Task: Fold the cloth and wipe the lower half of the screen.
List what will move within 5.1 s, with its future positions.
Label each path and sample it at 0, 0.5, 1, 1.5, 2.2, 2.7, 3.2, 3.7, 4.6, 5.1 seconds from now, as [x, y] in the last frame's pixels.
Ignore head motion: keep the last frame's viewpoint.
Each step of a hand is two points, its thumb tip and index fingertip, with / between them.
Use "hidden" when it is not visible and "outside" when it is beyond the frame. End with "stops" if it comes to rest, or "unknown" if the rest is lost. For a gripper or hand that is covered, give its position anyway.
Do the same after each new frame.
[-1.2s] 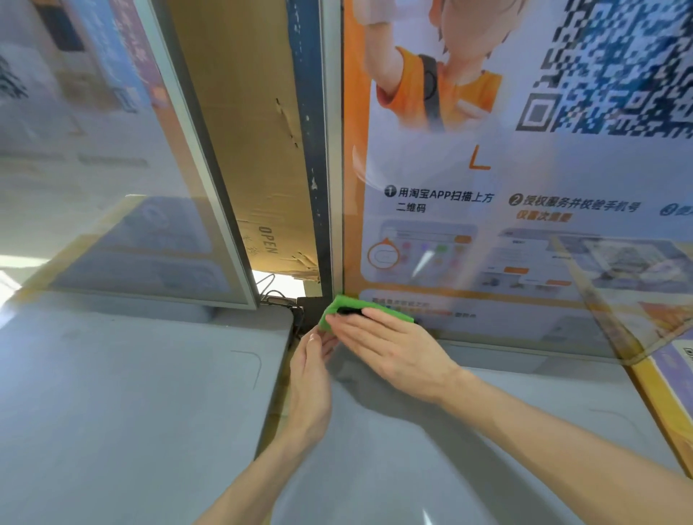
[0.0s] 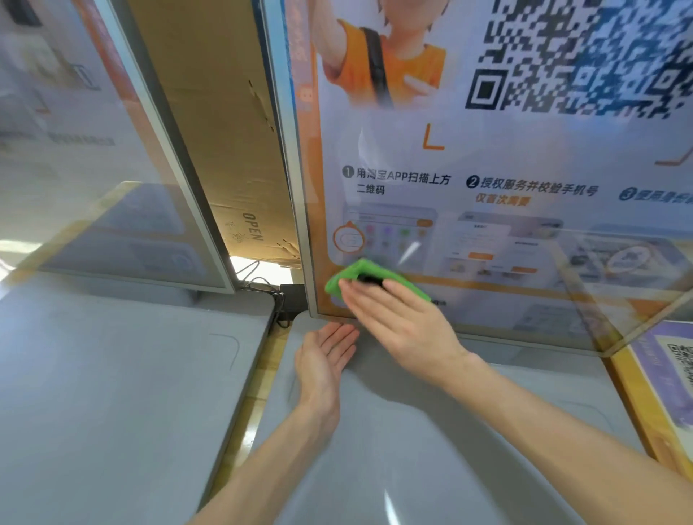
green cloth with black strap: [374, 280] [437, 274] [429, 282] [503, 278] [476, 312] [522, 298] [560, 287] [591, 307] [572, 336] [561, 367]
left hand: [317, 337]/[342, 324] [344, 342]/[368, 330] [350, 343]/[376, 331] [378, 348]/[410, 338] [395, 345]/[434, 340] [413, 342]/[464, 349] [440, 343]/[492, 353] [453, 349]/[504, 358] [517, 353]/[548, 355] [551, 374]/[571, 370]
right hand: [381, 304]/[355, 281] [443, 302]/[413, 276] [435, 307]/[407, 283] [518, 306]/[480, 279] [487, 336]/[456, 313] [537, 325]/[500, 300] [568, 315]/[536, 288] [604, 332]/[573, 307] [582, 355]/[561, 337] [585, 411]/[556, 372]

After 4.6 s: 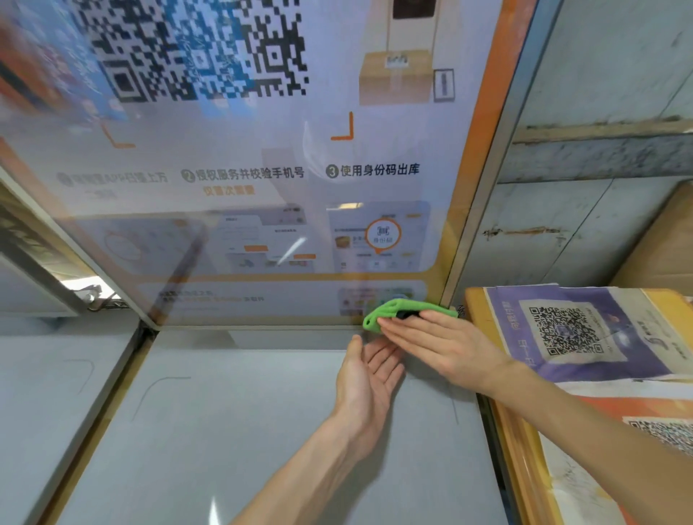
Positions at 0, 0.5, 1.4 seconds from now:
green cloth with black strap: [405, 314] [388, 346] outside
left hand: [361, 337]/[395, 335] [381, 355]/[404, 348] outside
right hand: [420, 331]/[389, 316] [403, 386]/[380, 351] outside

